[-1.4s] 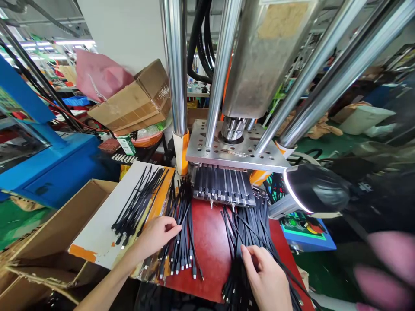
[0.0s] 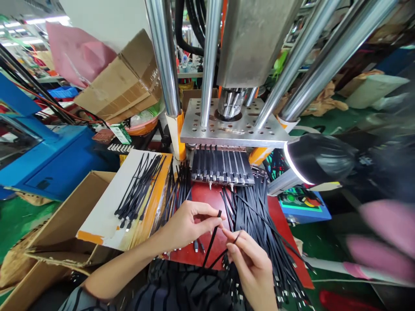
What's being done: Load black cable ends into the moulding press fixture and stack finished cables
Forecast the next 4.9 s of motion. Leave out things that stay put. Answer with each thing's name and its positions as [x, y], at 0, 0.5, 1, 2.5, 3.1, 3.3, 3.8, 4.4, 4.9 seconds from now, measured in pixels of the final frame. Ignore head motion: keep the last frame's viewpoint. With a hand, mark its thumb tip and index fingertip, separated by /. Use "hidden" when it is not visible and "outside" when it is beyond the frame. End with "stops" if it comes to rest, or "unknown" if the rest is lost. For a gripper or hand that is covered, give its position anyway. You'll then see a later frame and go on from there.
pair of flat black cables: [213, 242] [213, 238] [222, 207] [233, 170] [231, 170] [228, 167] [227, 168] hidden hidden
left hand: [223, 220]/[229, 222] [228, 220]/[222, 226] [221, 164]/[217, 171] [230, 185]/[231, 175] [234, 179]/[231, 163] [229, 163]/[230, 154] [228, 149]/[228, 147] [184, 207]/[179, 213] [200, 218]/[193, 230]
right hand: [227, 242]/[218, 231] [215, 231]/[210, 237] [216, 234]/[225, 250] [229, 160]/[230, 162] [239, 167]/[230, 160] [233, 156]/[230, 152] [228, 143]/[226, 139] [238, 233]/[242, 243] [232, 252]/[232, 269]

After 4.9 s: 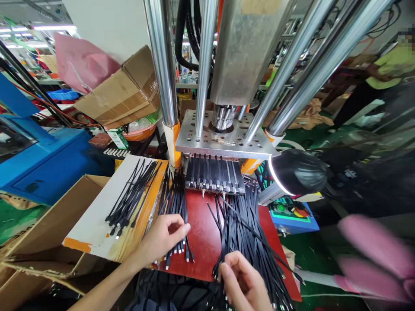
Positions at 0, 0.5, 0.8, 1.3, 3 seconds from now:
pair of flat black cables: [224, 246] [215, 243] [219, 254] [217, 261] [235, 178]
left hand: [191, 225]/[184, 237] [212, 273]/[206, 289] [208, 274]/[208, 273] [229, 236]/[226, 242] [228, 190]/[234, 180]
right hand: [221, 261]/[221, 278] [211, 272]/[203, 260] [209, 249]/[202, 257] [227, 256]/[216, 250] unknown

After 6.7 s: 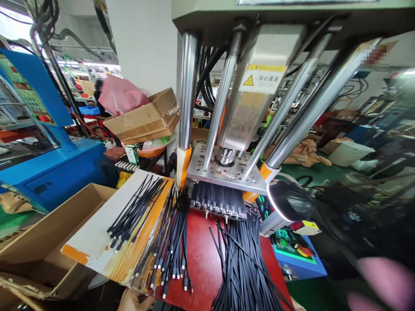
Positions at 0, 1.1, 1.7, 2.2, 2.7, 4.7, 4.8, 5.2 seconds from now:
left hand: [155, 294]/[154, 304] outside [189, 238]/[193, 248] [196, 224]/[190, 232] [197, 227]/[196, 233] [193, 221]/[192, 237] [191, 220]/[192, 234] [191, 219]/[192, 233]

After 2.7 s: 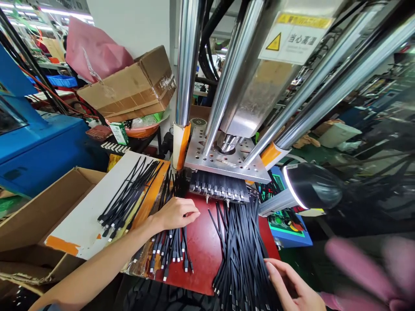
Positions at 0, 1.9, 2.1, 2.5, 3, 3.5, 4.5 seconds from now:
left hand: [197, 212]/[196, 217] [193, 206]/[191, 220] [191, 205]/[192, 218] [191, 204]/[192, 217] [190, 202]/[192, 214] [190, 204]/[192, 215] [193, 209]/[193, 222]

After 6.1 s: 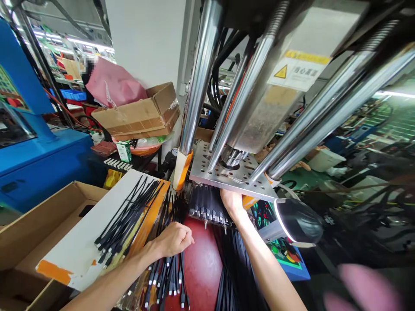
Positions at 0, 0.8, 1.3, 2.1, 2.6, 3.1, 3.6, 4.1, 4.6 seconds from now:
bunch of moulded black cables: hidden outside [191, 289] [168, 239] [164, 244] hidden hidden hidden hidden
black plastic runner scrap: hidden [224, 286] outside hidden hidden hidden hidden hidden hidden
pair of flat black cables: hidden hidden hidden hidden hidden [183, 272] [201, 289] [207, 281] [199, 288]
left hand: [193, 234]/[191, 249] outside unknown
right hand: [216, 179]/[217, 178] [232, 290]/[221, 287] outside [158, 238]/[154, 240] [173, 242]/[177, 239] outside outside [205, 272]/[204, 294] [197, 289]/[188, 294]

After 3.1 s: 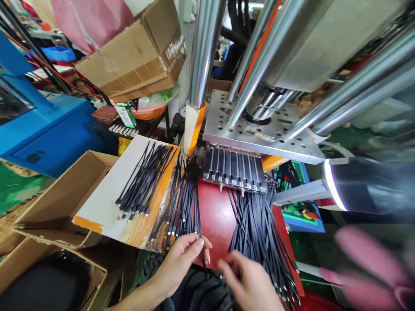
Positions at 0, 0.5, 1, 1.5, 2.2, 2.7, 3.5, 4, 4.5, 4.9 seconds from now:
pair of flat black cables: [200, 229] [218, 243] [224, 237] [217, 246] [214, 247] [217, 179] [213, 161] [216, 162] [215, 165] hidden
left hand: [205, 239]/[211, 247] [224, 239]/[228, 249] [221, 278]/[207, 296] [229, 220]/[228, 226] [236, 232]/[228, 233] [217, 151]/[215, 154] [211, 187]/[215, 173] [216, 197]/[218, 169] [218, 151]/[216, 151] [189, 209]/[198, 199]
right hand: [220, 257]/[226, 266] [227, 264]/[233, 282] [223, 232]/[221, 248] [215, 246]/[206, 248] [218, 230]/[215, 242] [219, 194]/[226, 206] [216, 157]/[217, 158] [231, 173]/[220, 161] [226, 142]/[222, 137] [204, 239]/[203, 232]

